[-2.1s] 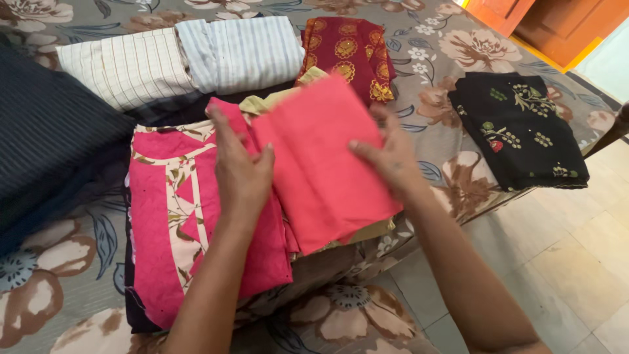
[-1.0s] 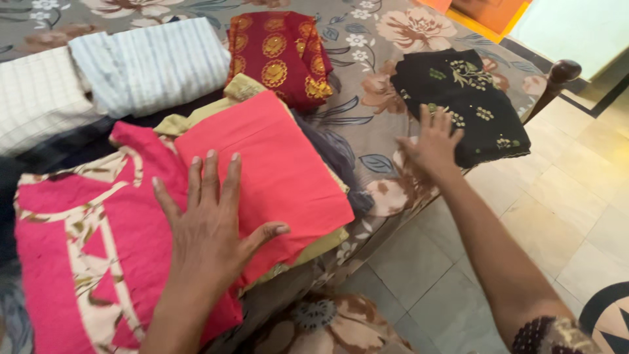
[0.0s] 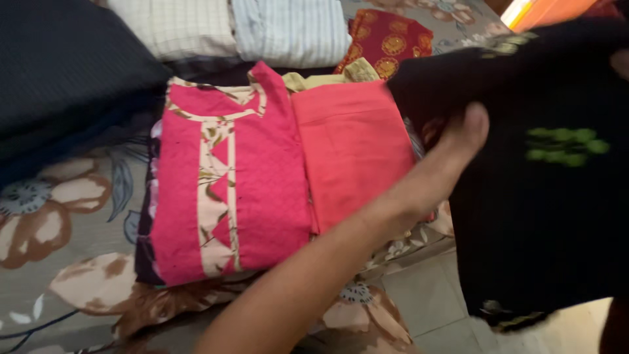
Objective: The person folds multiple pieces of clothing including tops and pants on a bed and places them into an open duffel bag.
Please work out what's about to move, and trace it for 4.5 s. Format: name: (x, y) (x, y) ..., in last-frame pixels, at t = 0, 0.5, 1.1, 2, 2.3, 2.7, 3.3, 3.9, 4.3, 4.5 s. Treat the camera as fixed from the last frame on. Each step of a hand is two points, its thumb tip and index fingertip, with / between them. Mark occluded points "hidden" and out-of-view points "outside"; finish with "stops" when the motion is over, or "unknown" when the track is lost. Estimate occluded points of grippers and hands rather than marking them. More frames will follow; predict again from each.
black embroidered cloth: (526, 172) (236, 172) (273, 182) (224, 185) (244, 190) (249, 195) (254, 194) (261, 190) stops
left hand: (466, 123)/(460, 109) (161, 137)/(205, 128) (184, 144)/(217, 137) (23, 95)/(74, 97) (104, 148)/(106, 133) (99, 152)/(47, 102) (248, 139)/(244, 87) (261, 136)/(245, 99) (269, 133)/(272, 98) (319, 147)/(289, 98)
right hand: (547, 97)/(544, 85) (194, 206)/(203, 157) (365, 100)/(363, 98) (382, 131)/(394, 109) (366, 136)/(403, 91) (293, 165)/(310, 119) (311, 144)/(301, 126) (286, 160)/(278, 130) (285, 150)/(286, 112) (288, 147)/(299, 104)

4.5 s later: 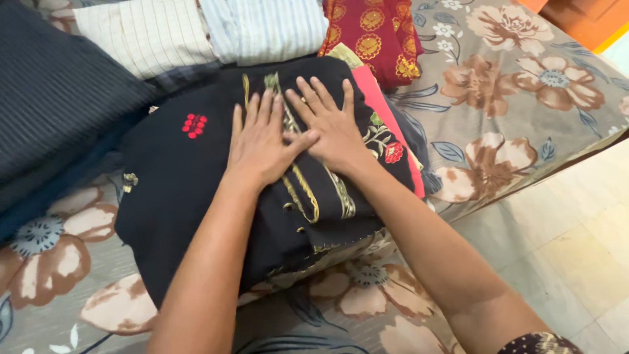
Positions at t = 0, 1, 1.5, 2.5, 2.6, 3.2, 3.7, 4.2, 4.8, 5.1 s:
black embroidered cloth: (265, 177) (265, 176) (262, 168) (248, 195) (239, 196) (250, 190) (250, 192) (241, 198) stops
left hand: (318, 131)/(281, 85) (326, 154)/(280, 96) (324, 151)/(279, 91) (262, 158)/(259, 158) (276, 170)/(278, 186) (273, 186)/(282, 194) (288, 208)/(276, 217) (290, 214)/(283, 222) (303, 230)/(274, 193) (300, 233)/(254, 175)
right hand: (287, 135)/(292, 90) (335, 56)/(363, 67) (331, 69)/(335, 29) (330, 142)/(322, 141) (324, 147)/(317, 146) (312, 189)/(311, 168) (306, 215)/(307, 183) (314, 225)/(306, 184) (307, 215)/(300, 177) (302, 219)/(296, 178)

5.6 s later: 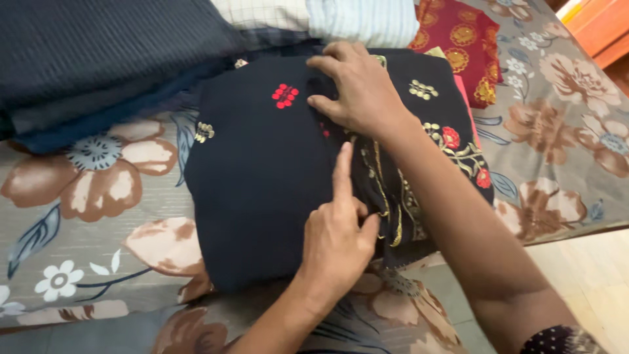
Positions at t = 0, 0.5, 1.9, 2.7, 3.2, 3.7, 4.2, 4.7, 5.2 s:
black embroidered cloth: (329, 165) (316, 160) (318, 162) (319, 153) (318, 151) (327, 160) (328, 158) (343, 149) (352, 155)
left hand: (373, 217)/(338, 142) (367, 212)/(342, 140) (353, 182)/(355, 158) (337, 193)/(336, 190) (342, 175)/(337, 163) (361, 195)/(352, 185) (381, 178)/(356, 164) (356, 103)/(336, 91) (351, 69)/(345, 65)
right hand: (315, 97)/(315, 61) (326, 63)/(328, 54) (332, 53)/(333, 49) (391, 168)/(391, 153) (420, 188)/(422, 161) (496, 155)/(495, 153) (496, 173)/(495, 170) (500, 183)/(496, 178) (531, 196)/(520, 191)

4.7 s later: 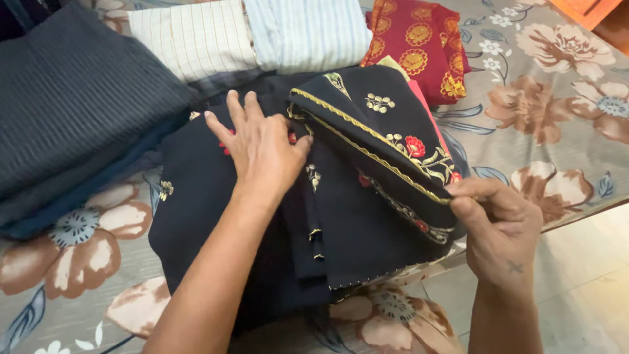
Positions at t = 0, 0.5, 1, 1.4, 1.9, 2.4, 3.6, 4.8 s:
black embroidered cloth: (300, 192) (312, 195) (299, 193) (298, 194) (293, 172) (302, 185) (302, 186) (295, 189)
left hand: (309, 142)/(287, 133) (298, 109)/(291, 107) (280, 102)/(272, 75) (259, 83)/(251, 74) (297, 191)/(259, 160) (323, 214)/(299, 175) (354, 237)/(335, 209) (349, 234)/(333, 212)
right hand: (459, 203)/(456, 197) (498, 208)/(488, 202) (354, 227)/(357, 220) (322, 267)/(324, 235) (455, 217)/(464, 174) (455, 224)/(459, 205) (447, 231)/(454, 194) (434, 244)/(436, 204)

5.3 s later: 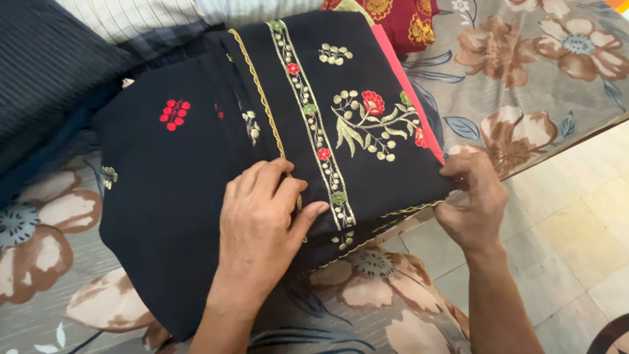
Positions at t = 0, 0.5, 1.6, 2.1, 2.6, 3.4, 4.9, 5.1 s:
black embroidered cloth: (263, 165) (244, 171) (245, 164) (225, 182) (333, 149) (338, 129) stops
left hand: (322, 209)/(301, 187) (321, 223)/(300, 201) (54, 215)/(74, 189) outside/(36, 133) (397, 147)/(384, 107) (343, 125)/(322, 80) (311, 105)/(263, 46) (303, 96)/(263, 47)
right hand: (438, 193)/(441, 170) (428, 180)/(454, 110) (247, 162)/(215, 114) (263, 165)/(238, 108) (414, 81)/(384, 67) (335, 105)/(339, 57) (317, 138)/(337, 79) (320, 140)/(339, 82)

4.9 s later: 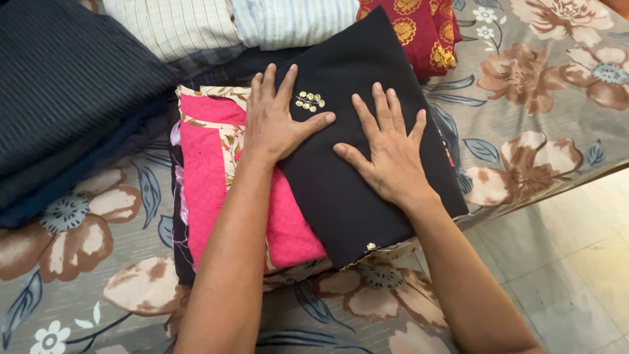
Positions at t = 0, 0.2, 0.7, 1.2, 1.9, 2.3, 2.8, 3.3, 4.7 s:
left hand: (333, 120)/(292, 67) (326, 113)/(293, 68) (302, 232)/(278, 187) (308, 215)/(271, 167) (315, 132)/(283, 81) (266, 99)/(253, 72) outside unknown
right hand: (338, 151)/(358, 97) (340, 153)/(360, 101) (342, 173)/(360, 124) (342, 165)/(358, 110) (327, 114)/(306, 54) (338, 116)/(311, 54) (334, 104)/(321, 5) outside outside

